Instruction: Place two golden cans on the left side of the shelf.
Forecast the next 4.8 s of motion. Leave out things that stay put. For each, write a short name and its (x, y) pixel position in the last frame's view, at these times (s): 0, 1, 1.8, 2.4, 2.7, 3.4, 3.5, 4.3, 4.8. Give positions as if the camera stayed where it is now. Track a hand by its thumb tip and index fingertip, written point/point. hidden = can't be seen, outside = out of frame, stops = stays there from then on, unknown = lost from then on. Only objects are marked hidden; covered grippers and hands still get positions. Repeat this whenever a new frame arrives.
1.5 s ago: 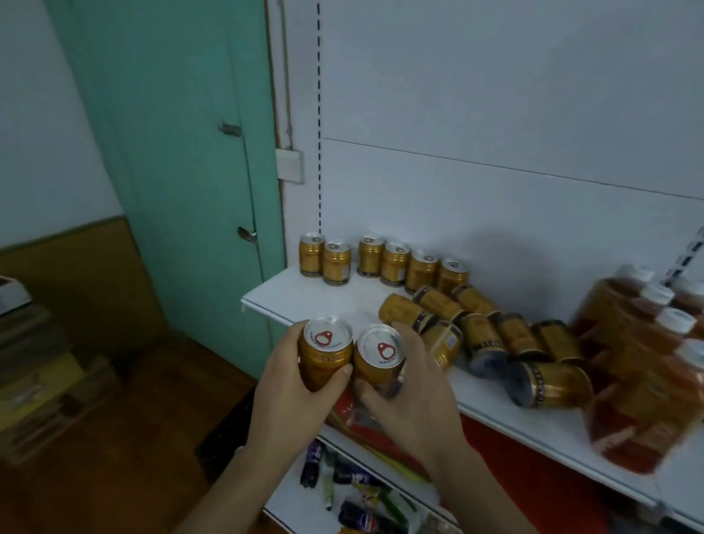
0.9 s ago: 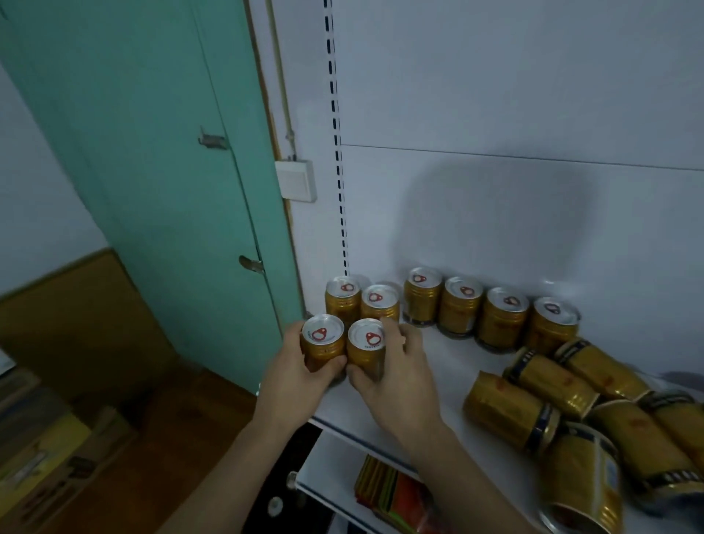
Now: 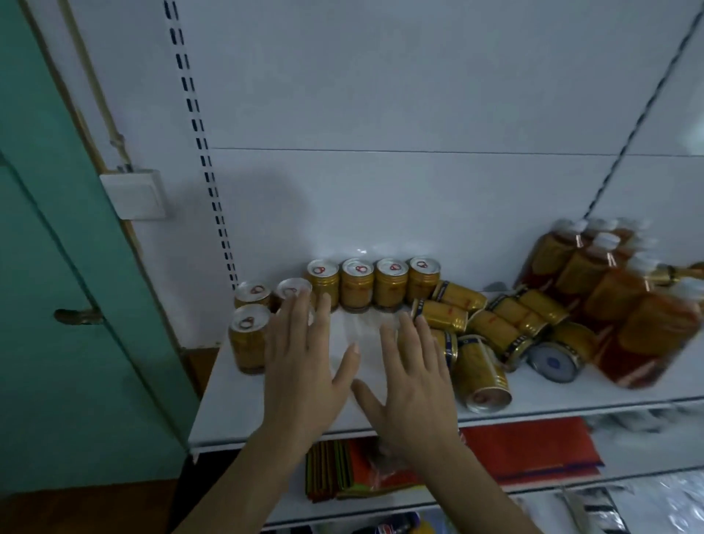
golden can: hidden outside (644, 301) (696, 319) outside outside outside (262, 384) (255, 358)
golden can: hidden outside (697, 300) outside outside outside outside (310, 368) (302, 354)
left hand: (352, 344)/(320, 299) outside (644, 327)/(633, 294) (698, 335)/(671, 303) outside/(685, 314) outside outside (287, 394)/(259, 367) (278, 368)/(245, 334)
right hand: (354, 377)/(387, 330) outside (684, 324)/(683, 293) outside outside outside (676, 510)/(656, 412) (297, 399)/(303, 340) (286, 371)/(324, 315)

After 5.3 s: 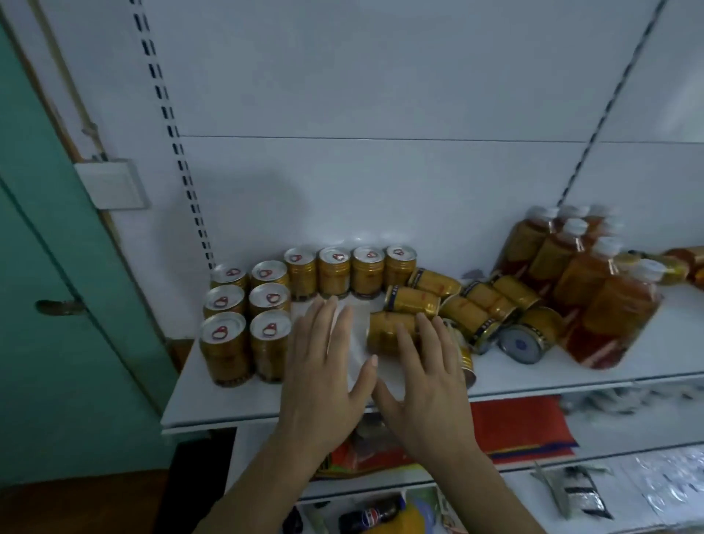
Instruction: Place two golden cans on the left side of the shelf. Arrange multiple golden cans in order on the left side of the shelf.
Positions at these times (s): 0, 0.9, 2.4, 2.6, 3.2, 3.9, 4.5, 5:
golden can: (613, 265) (613, 265) (661, 293) (660, 305) outside (425, 364) (325, 308) (316, 307)
golden can: (648, 267) (648, 267) (697, 290) outside outside (456, 323) (336, 288) (334, 284)
left hand: (369, 355)/(344, 309) outside/(685, 304) (671, 305)/(642, 269) (675, 322)/(645, 289) outside (441, 360)/(400, 331) (345, 317)/(306, 292) (337, 315)/(295, 283)
right hand: (372, 370)/(402, 330) outside (692, 310)/(697, 276) (693, 323)/(698, 281) outside (441, 358)/(433, 294) (328, 301)/(328, 277) (355, 292)/(349, 262)

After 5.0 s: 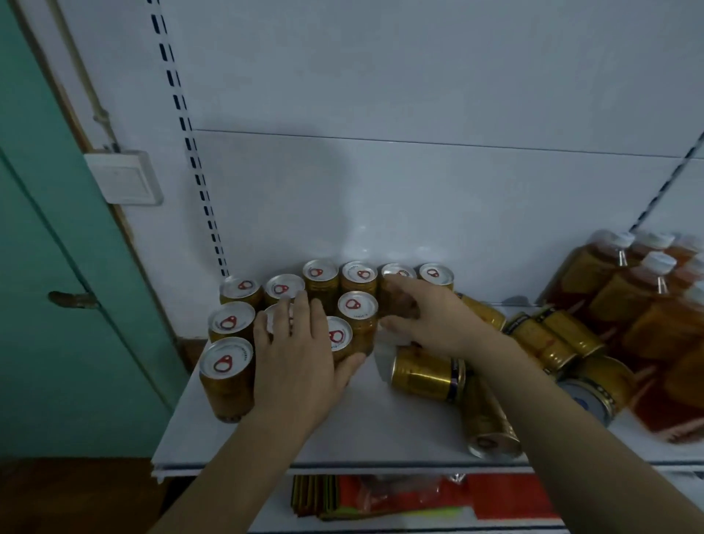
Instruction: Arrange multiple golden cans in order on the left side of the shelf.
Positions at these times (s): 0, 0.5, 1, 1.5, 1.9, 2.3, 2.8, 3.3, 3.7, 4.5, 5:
golden can: (427, 375) (431, 375) (412, 369) (394, 377) (395, 372) (397, 366) stops
golden can: (488, 418) (488, 418) (483, 402) (434, 383) (439, 378) stops
golden can: (453, 336) (453, 336) (453, 336) (453, 336) (453, 336) (459, 334) (445, 321) (433, 325) stops
golden can: (482, 313) (482, 313) (482, 313) (482, 313) (482, 313) (482, 313) (482, 313) (470, 315) (471, 316) (489, 303) (481, 298)
left hand: (360, 349)/(314, 305) (430, 392)/(423, 334) (421, 379)/(423, 318) (402, 381)/(401, 316) (467, 363)/(437, 308) (453, 345)/(445, 332) (449, 349)/(450, 311) (445, 335)/(427, 315) (444, 333)/(427, 317) (444, 332)/(430, 313) (505, 332)/(484, 312)
right hand: (382, 321)/(377, 283) (465, 361)/(469, 316) (472, 426)/(469, 382) (434, 335)/(457, 373) (470, 318)/(471, 315) (452, 353)/(458, 320) (495, 293)/(494, 272) (470, 329)/(469, 303) (474, 324)/(472, 300) (476, 313)/(483, 262) (532, 330)/(536, 303)

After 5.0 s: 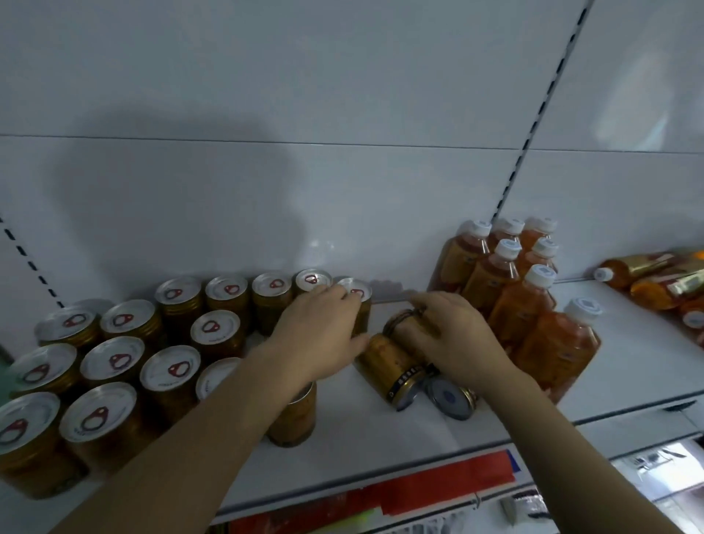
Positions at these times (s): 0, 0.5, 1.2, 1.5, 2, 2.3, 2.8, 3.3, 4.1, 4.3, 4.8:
golden can: (389, 370) (399, 370) (386, 358) (382, 356) (350, 366) (343, 367) stops
golden can: (452, 394) (474, 383) (461, 389) (432, 390) (390, 390) stops
golden can: (411, 333) (411, 333) (411, 333) (411, 333) (411, 333) (411, 333) (422, 346) (414, 343) (392, 329) stops
golden can: (446, 324) (446, 324) (446, 324) (446, 324) (446, 324) (446, 324) (446, 324) (439, 323) (429, 333) (430, 327) (430, 327)
left hand: (374, 334)/(356, 315) (418, 353)/(373, 341) (404, 373)/(360, 320) (393, 371)/(362, 325) (367, 365)/(358, 313) (441, 346)/(421, 291) (430, 350)/(413, 344) (426, 314)/(419, 312) (400, 330)/(402, 292) (397, 321)/(390, 277) (212, 328)/(202, 291)
right hand: (402, 327)/(410, 299) (463, 381)/(473, 356) (439, 396)/(475, 360) (413, 429)/(440, 386) (392, 423)/(423, 360) (444, 386)/(475, 348) (448, 382)/(478, 344) (429, 351)/(458, 323) (420, 324)/(441, 296) (427, 315)/(440, 283) (247, 333)/(267, 282)

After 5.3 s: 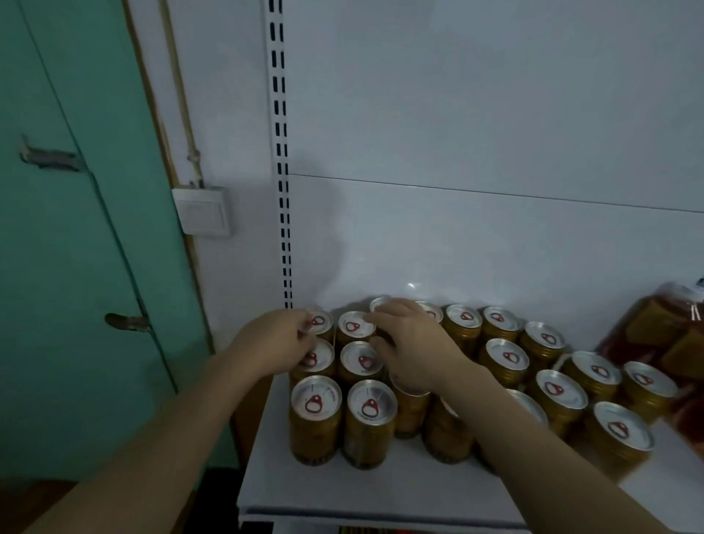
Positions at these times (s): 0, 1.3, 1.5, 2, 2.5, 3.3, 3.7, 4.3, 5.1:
golden can: (313, 360) (313, 360) (313, 360) (316, 358) (307, 354) (305, 341) stops
golden can: (361, 363) (361, 363) (361, 363) (360, 365) (348, 356) (344, 348) (347, 338) stops
golden can: (316, 418) (316, 418) (316, 418) (316, 418) (316, 418) (316, 418) (316, 416) (297, 382) (294, 374)
golden can: (370, 423) (370, 423) (370, 423) (370, 423) (370, 423) (370, 423) (365, 420) (339, 388) (346, 379)
golden can: (410, 408) (410, 408) (410, 408) (410, 408) (410, 408) (410, 408) (410, 408) (410, 408) (414, 387)
golden can: (449, 429) (449, 429) (449, 429) (449, 429) (449, 429) (449, 429) (449, 429) (449, 429) (454, 412)
golden can: (317, 327) (309, 315) (312, 315) (310, 306) stops
golden can: (356, 329) (346, 318) (347, 318) (349, 309) stops
left hand: (315, 337)/(311, 322) (312, 316)/(305, 299) (314, 317)/(306, 301) (336, 351)/(311, 347) (327, 354)/(305, 338) (324, 337)/(305, 302) (336, 417)/(330, 366) (312, 391)/(302, 359) (428, 422)/(416, 369)
right hand: (374, 340)/(366, 319) (350, 311)/(353, 304) (354, 311)/(352, 297) (353, 354)/(369, 354) (344, 363)/(372, 364) (357, 358)/(360, 334) (370, 442)/(366, 399) (343, 397)/(359, 361) (452, 429)/(467, 398)

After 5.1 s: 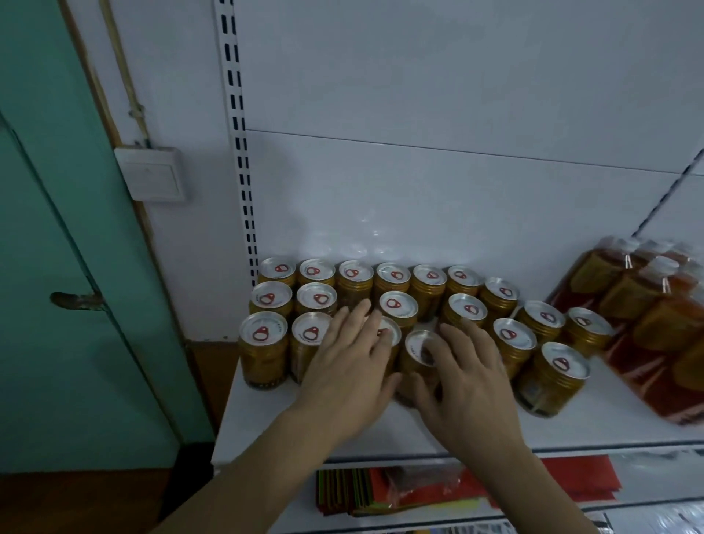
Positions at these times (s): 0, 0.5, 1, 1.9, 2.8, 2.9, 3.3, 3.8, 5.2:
golden can: (382, 341) (322, 394) (261, 388) (247, 381) stops
golden can: (397, 312) (397, 312) (397, 312) (397, 312) (397, 312) (397, 312) (400, 323) (368, 320) (368, 317)
golden can: (419, 361) (384, 404) (305, 394) hidden (329, 391) stops
golden can: (463, 313) (463, 313) (463, 313) (463, 313) (460, 318) (459, 318) (458, 320) (405, 321) (407, 313)
golden can: (510, 344) (510, 344) (510, 344) (510, 344) (510, 344) (510, 344) (510, 344) (510, 344) (494, 356)
left hand: (396, 372)/(384, 326) (328, 409)/(320, 379) (276, 400)/(275, 372) (376, 351)/(362, 309) (370, 296)/(358, 279) (382, 292)/(371, 280) (410, 320)/(396, 313) (373, 314)/(367, 309) (484, 369)/(468, 344)
right hand: (417, 377)/(431, 349) (371, 418)/(374, 377) (314, 409)/(327, 369) (423, 338)/(433, 317) (401, 289)/(391, 286) (416, 284)/(403, 270) (461, 313)/(456, 314) (406, 316)/(423, 319) (499, 371)/(491, 349)

